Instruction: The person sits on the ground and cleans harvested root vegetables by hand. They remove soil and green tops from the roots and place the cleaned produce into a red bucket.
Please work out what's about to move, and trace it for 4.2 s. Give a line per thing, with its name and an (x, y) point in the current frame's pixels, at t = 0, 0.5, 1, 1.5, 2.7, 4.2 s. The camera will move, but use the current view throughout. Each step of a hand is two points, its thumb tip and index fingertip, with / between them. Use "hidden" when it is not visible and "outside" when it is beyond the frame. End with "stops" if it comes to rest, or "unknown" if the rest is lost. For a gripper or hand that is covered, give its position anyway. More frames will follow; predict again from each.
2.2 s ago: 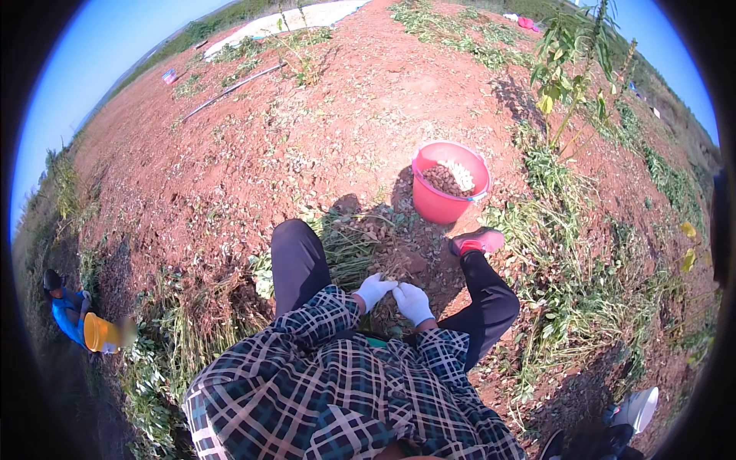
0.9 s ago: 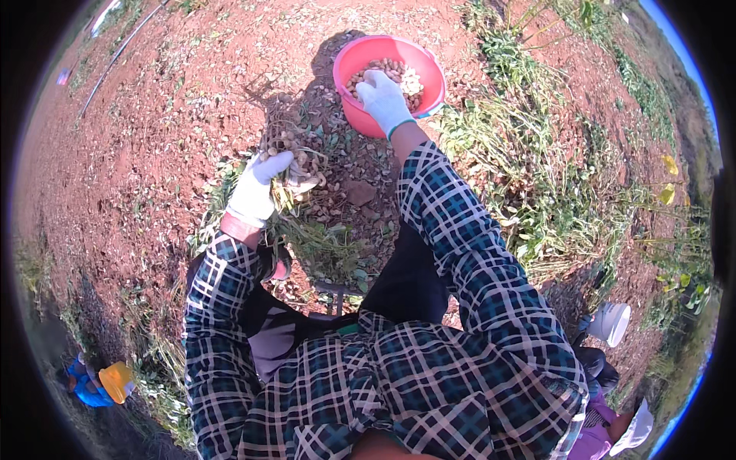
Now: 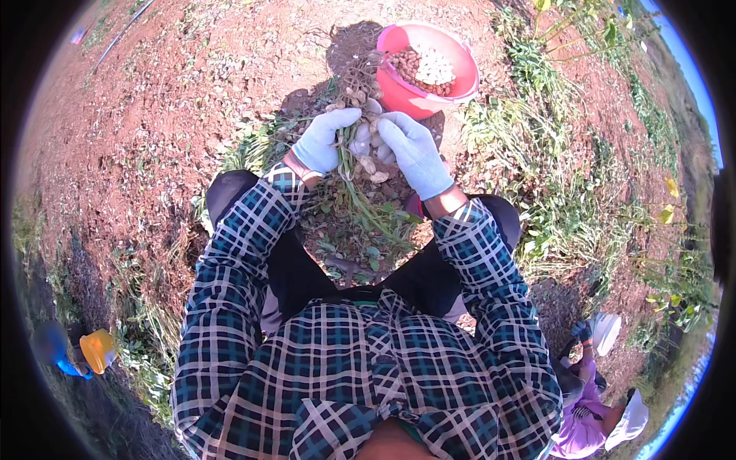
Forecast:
uprooted peanut plant with pods: (357, 144) (355, 140) (341, 133) (340, 134) (358, 131) (334, 119)
left hand: (353, 111)/(372, 111) (357, 100)/(371, 103) (329, 94)/(362, 97) (347, 90)/(342, 88) (371, 110)/(373, 112) (326, 72)/(335, 74)
right hand: (385, 122)/(375, 127) (385, 106)/(371, 102) (390, 98)/(375, 116) (356, 120)/(355, 129) (374, 126)/(379, 126) (325, 151)/(332, 146)

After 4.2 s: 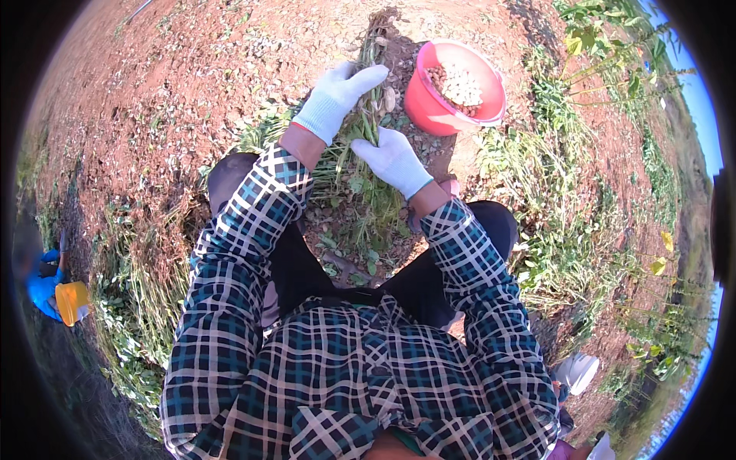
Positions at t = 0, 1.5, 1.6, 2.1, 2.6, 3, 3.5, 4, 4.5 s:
left hand: (374, 68)/(379, 72) (371, 91)/(385, 86) (365, 87)/(379, 81) (376, 86)/(381, 91) (379, 87)/(385, 92) (375, 97)/(384, 104) (362, 105)/(351, 110) (370, 103)/(380, 116) (374, 105)/(386, 128)
right hand: (354, 144)/(359, 142) (492, 90)/(471, 88) (484, 89)/(465, 87) (385, 126)/(390, 119) (396, 116)/(394, 125) (390, 119)/(386, 119) (464, 94)/(445, 93) (404, 111)/(391, 122) (425, 105)/(418, 103)

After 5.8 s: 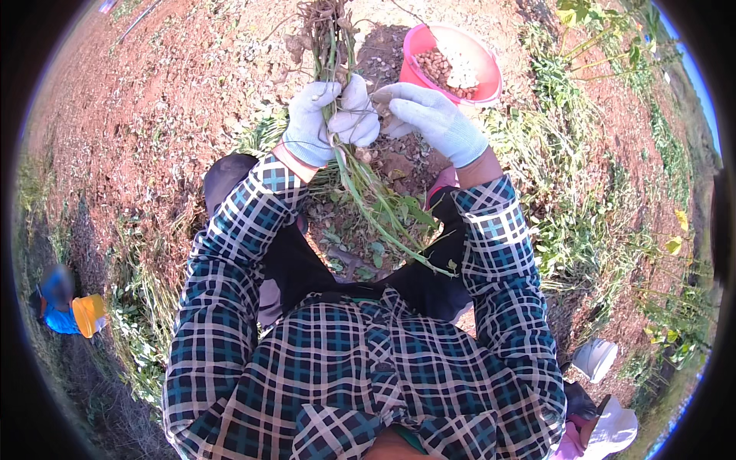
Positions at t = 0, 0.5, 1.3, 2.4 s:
uprooted peanut plant with pods: (333, 113) (333, 110) (370, 103) (333, 108)
left hand: (329, 80)/(339, 106) (330, 71)/(343, 98) (381, 90)/(374, 109) (327, 52)/(339, 69)
right hand: (392, 106)/(377, 96) (407, 85)/(395, 74) (491, 52)/(486, 52) (358, 124)/(357, 122)

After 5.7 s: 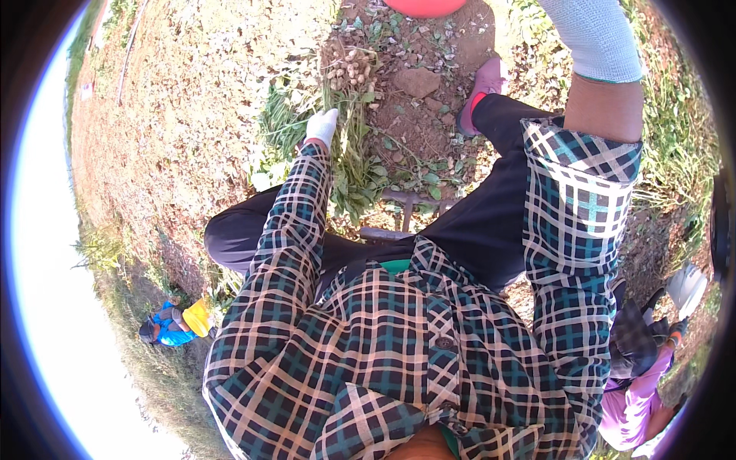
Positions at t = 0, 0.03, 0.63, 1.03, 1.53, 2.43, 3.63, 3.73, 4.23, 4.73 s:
leafy uprooted peanut plant with pods: (339, 129) (339, 126) (310, 131) (288, 127) (375, 40) (348, 67) (297, 39) (296, 40) (291, 43) (285, 58)
left hand: (333, 110)/(330, 112) (331, 108)/(329, 109) (277, 128)/(286, 134) (256, 124)/(267, 120) (388, 78)/(376, 63) (324, 17)/(307, 29) outside (293, 6)/outside (294, 15)/(268, 2) (286, 14)/outside
right hand: outside outside outside outside outside/(355, 5) (341, 42)/(340, 37) (280, 10)/outside (284, 17)/outside (279, 13)/(288, 5) (271, 44)/(291, 46)

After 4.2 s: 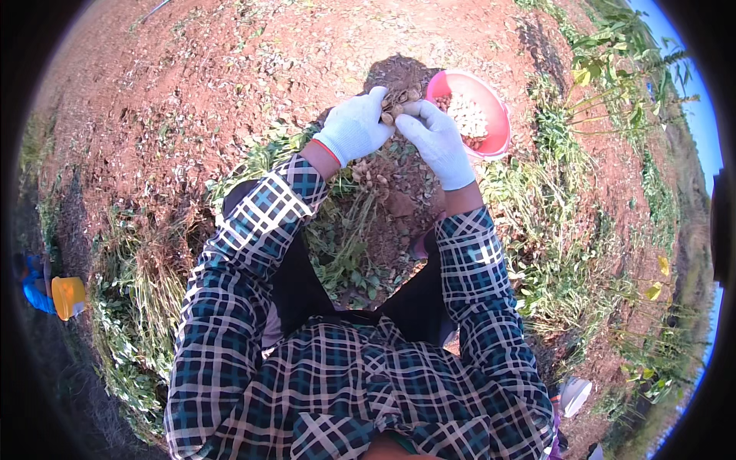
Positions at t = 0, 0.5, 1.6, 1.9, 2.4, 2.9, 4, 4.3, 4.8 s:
leafy uprooted peanut plant with pods: (377, 136) (371, 143) (370, 175) (369, 171) (376, 161) (376, 162) (379, 167) (369, 167) (372, 162)
left hand: (390, 121)/(380, 96) (386, 116)/(381, 94) (373, 135)/(393, 129) (382, 125)/(404, 126) (393, 103)/(401, 108) (402, 120)/(409, 114) (407, 138)/(412, 130) (405, 137)/(407, 132) (392, 106)/(399, 110)
right hand: (398, 120)/(398, 115) (391, 136)/(389, 143) (411, 125)/(401, 120) (415, 111)/(403, 120) (451, 107)/(441, 111) (476, 92)/(466, 85) (473, 102)/(448, 103) (425, 113)/(414, 119) (450, 106)/(446, 110)

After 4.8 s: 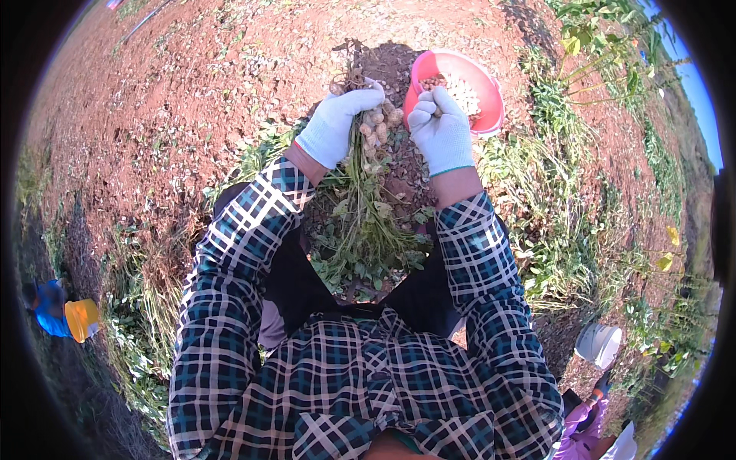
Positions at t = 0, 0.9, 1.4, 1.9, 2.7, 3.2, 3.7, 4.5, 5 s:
leafy uprooted peanut plant with pods: (360, 155) (355, 149) (345, 147) (356, 151) (354, 150) (344, 152) (358, 155) (363, 166) (369, 182)
left hand: (374, 94)/(382, 97) (356, 70)/(364, 77) (364, 82)/(363, 94) (380, 92)/(382, 103) (368, 109)/(369, 110) (353, 110)/(356, 104) (377, 120)/(383, 124) (378, 138)/(392, 137) (376, 167)/(391, 168)
right hand: (439, 87)/(434, 91) (344, 162)/(347, 149) (328, 162)/(344, 149) (378, 122)/(385, 112) (397, 127)/(385, 137) (442, 112)/(425, 119) (387, 139)/(399, 136) (432, 104)/(413, 115) (401, 136)/(403, 162)

